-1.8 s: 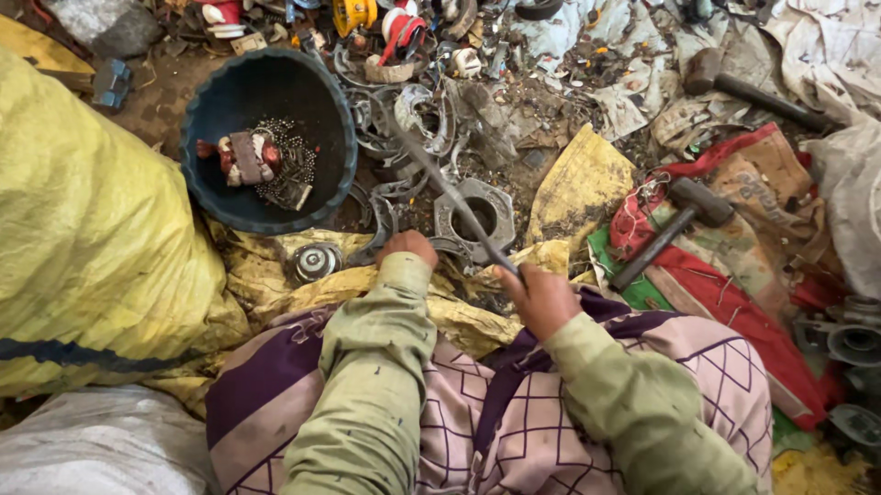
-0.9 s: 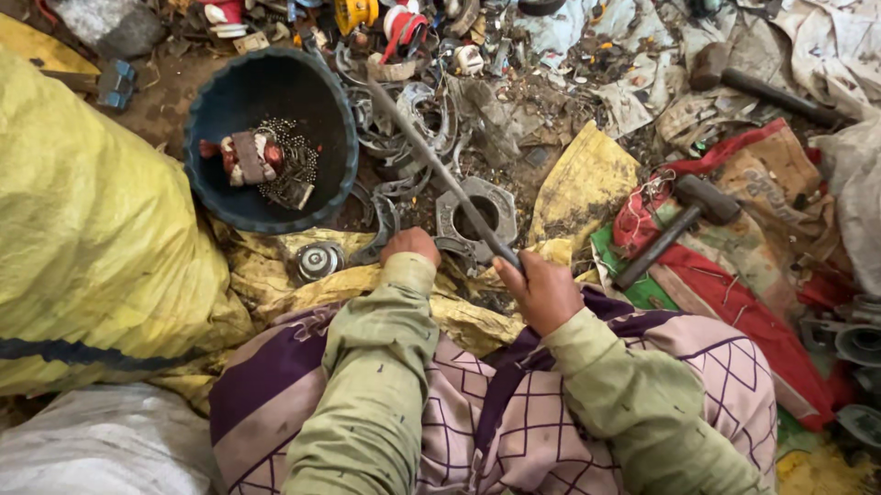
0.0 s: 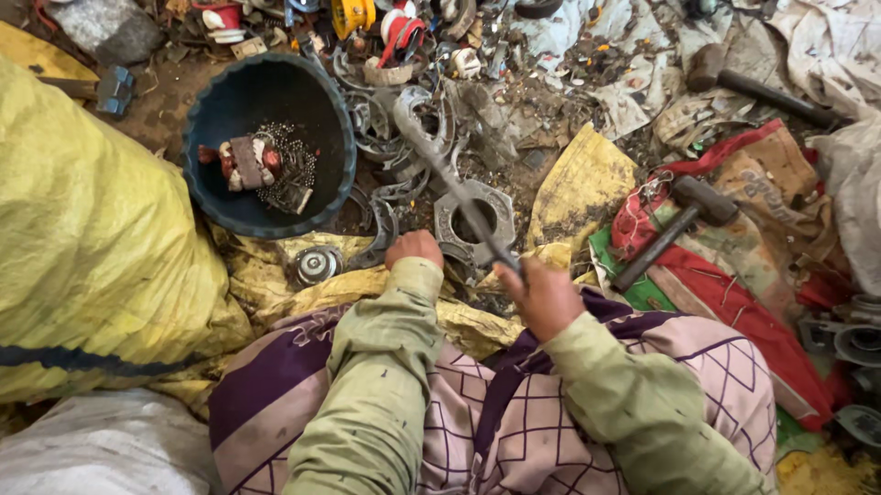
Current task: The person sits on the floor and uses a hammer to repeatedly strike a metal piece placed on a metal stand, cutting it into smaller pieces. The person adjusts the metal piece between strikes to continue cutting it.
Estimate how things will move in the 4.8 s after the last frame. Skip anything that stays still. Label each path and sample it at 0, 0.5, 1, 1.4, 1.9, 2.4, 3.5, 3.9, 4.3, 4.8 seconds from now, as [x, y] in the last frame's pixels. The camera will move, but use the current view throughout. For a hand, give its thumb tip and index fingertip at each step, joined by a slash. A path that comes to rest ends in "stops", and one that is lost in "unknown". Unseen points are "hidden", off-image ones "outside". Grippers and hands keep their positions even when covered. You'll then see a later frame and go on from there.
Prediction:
long metal blade: [457, 193] [455, 239] [457, 228] [456, 229] [457, 199] [462, 196] [457, 208] [457, 204] [456, 220] [461, 197]

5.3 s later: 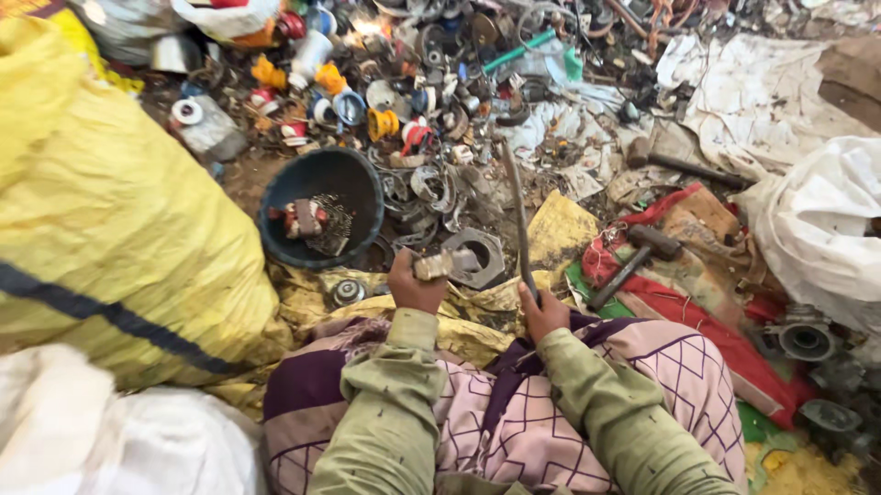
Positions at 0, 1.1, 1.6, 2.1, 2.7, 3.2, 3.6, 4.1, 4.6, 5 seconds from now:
long metal blade: [520, 220] [517, 267] [510, 281] [445, 283] [438, 278] [439, 271] [454, 287] [461, 305] [440, 290] [559, 242]
silver metal ring piece: [440, 265] [433, 272] [430, 296] [432, 296] [428, 298] [436, 296] [434, 299] [431, 298] [428, 303] [435, 284]
left hand: [446, 255]/[422, 264] [436, 280]/[418, 259] [439, 316]/[420, 313] [428, 312]/[418, 310] [418, 313]/[411, 314] [424, 309]/[419, 309] [426, 310]/[418, 312] [424, 317]/[415, 314] [421, 319]/[412, 317] [429, 299]/[417, 295]
right hand: [516, 281]/[527, 300] [498, 287]/[494, 304] [491, 314]/[497, 326] [473, 327]/[491, 333] [465, 324]/[486, 340] [473, 318]/[492, 333] [477, 318]/[498, 331] [476, 325]/[491, 342] [472, 331]/[487, 341] [564, 280]/[571, 305]

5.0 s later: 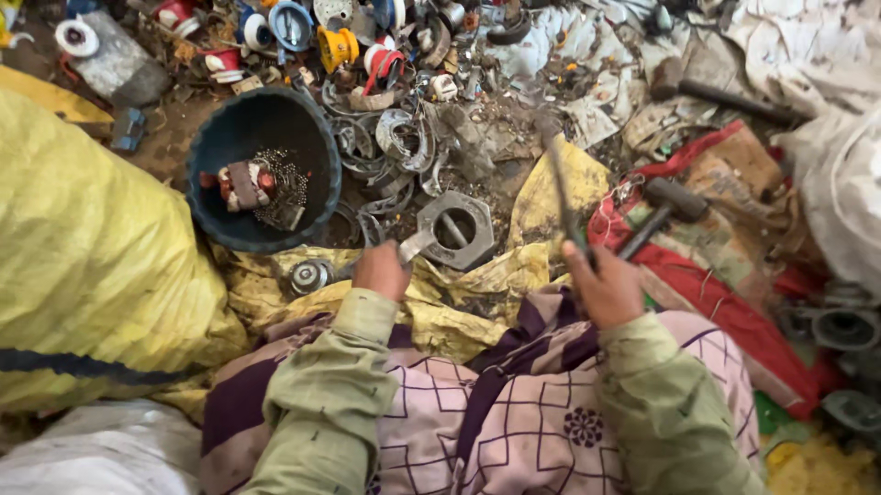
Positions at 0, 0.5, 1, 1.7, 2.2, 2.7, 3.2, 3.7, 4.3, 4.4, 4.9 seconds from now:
long metal blade: [563, 199] [538, 188] [487, 225] [475, 216] [486, 225] [745, 154] [785, 97] [619, 123] [487, 178] [567, 182] [492, 181]
silver metal ring piece: [416, 245] [477, 244] [471, 242] [469, 241] [467, 242] [473, 238] stops
left hand: [410, 263]/[396, 258] [448, 249]/[457, 241] [446, 243]/[452, 241] [448, 245]/[457, 236] [446, 249]/[454, 237] [445, 246]/[454, 234] [448, 244]/[456, 234] [446, 242]/[455, 230] [450, 250]/[459, 238] stops
right hand: [568, 247]/[573, 275] [536, 265]/[555, 282] [503, 288]/[524, 293] [505, 277]/[516, 296] [513, 281]/[518, 297] [609, 227]/[587, 236] [648, 240]/[619, 247] [605, 228]/[582, 257] [529, 263]/[531, 282] [577, 245]/[568, 248] [529, 265]/[529, 289]

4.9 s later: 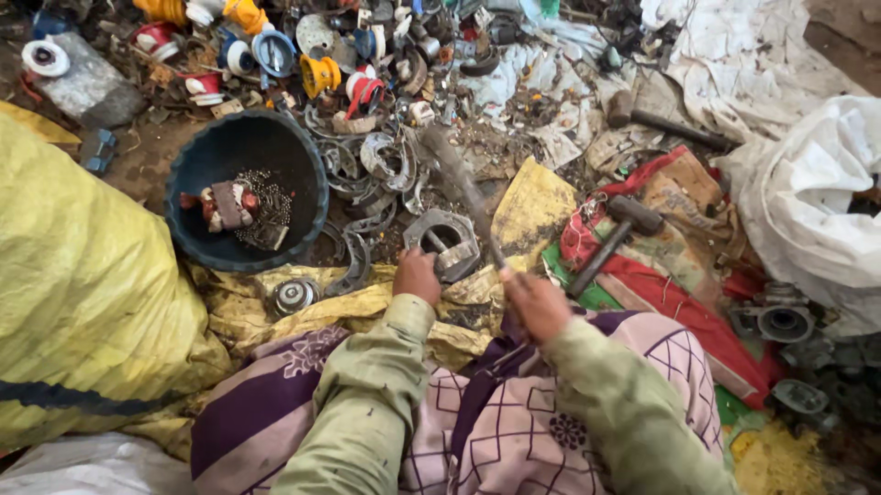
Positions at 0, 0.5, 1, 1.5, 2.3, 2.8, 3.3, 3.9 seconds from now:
long metal blade: [468, 199] [467, 224] [648, 167] [711, 130] [553, 231] [697, 127] [534, 198] [529, 216]
right hand: [506, 278]/[507, 302] [494, 288]/[506, 312] [562, 243]/[552, 254] [630, 232]/[596, 246] [521, 263]/[529, 258] [598, 247]/[582, 254] [536, 268]/[539, 258] [534, 253]/[529, 282]

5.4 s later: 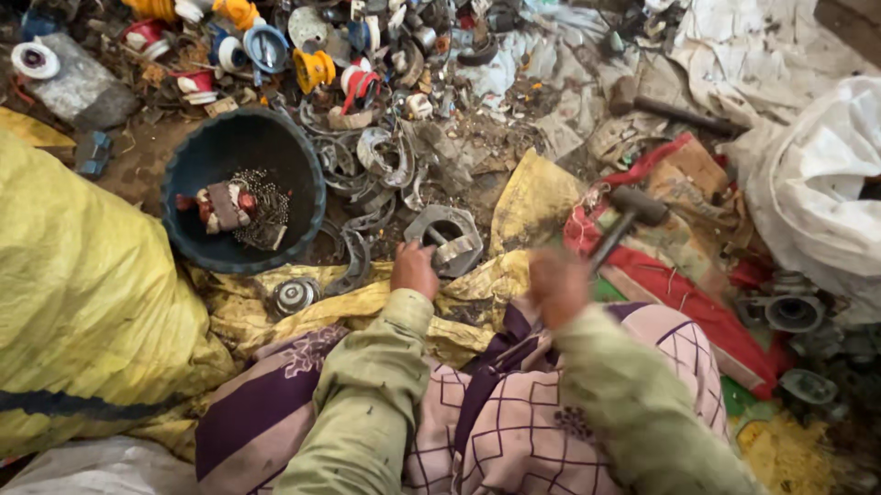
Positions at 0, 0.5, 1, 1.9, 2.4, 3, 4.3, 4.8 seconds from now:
long metal blade: hidden [661, 109] [569, 122] [645, 121] [696, 120] [634, 158] [754, 129] [628, 121]
right hand: [531, 263]/[539, 260] [602, 228]/[589, 238] [561, 223]/[557, 244] [522, 245]/[523, 264] [645, 208]/[613, 231] [580, 263]/[565, 273] [577, 262]/[560, 277] [573, 266]/[559, 284]

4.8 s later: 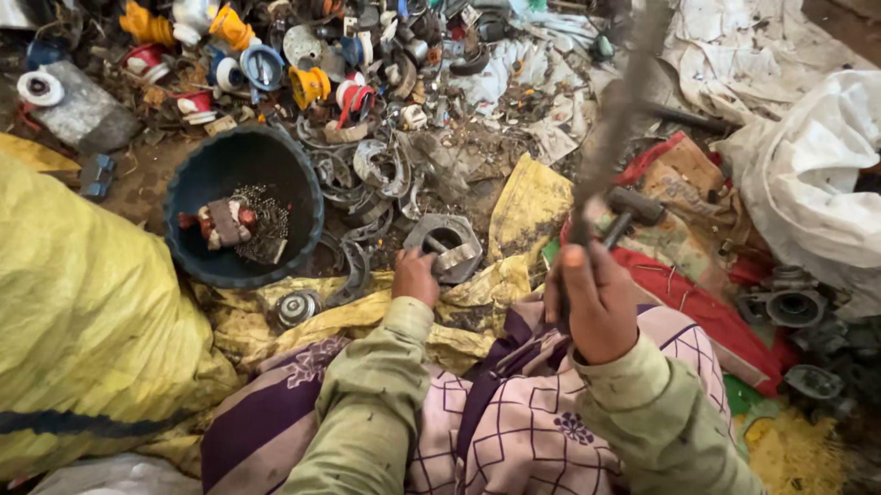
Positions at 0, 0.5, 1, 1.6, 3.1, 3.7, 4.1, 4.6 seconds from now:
long metal blade: [617, 124] [523, 217] [498, 221] [519, 187] [457, 245] [473, 221] [763, 144] [570, 125]
right hand: [570, 269]/[557, 288] [534, 282]/[531, 303] [516, 285]/[520, 320] [527, 275]/[529, 305] [483, 304]/[498, 327] [498, 289]/[510, 313] [615, 233]/[591, 243] [545, 240]/[552, 248]

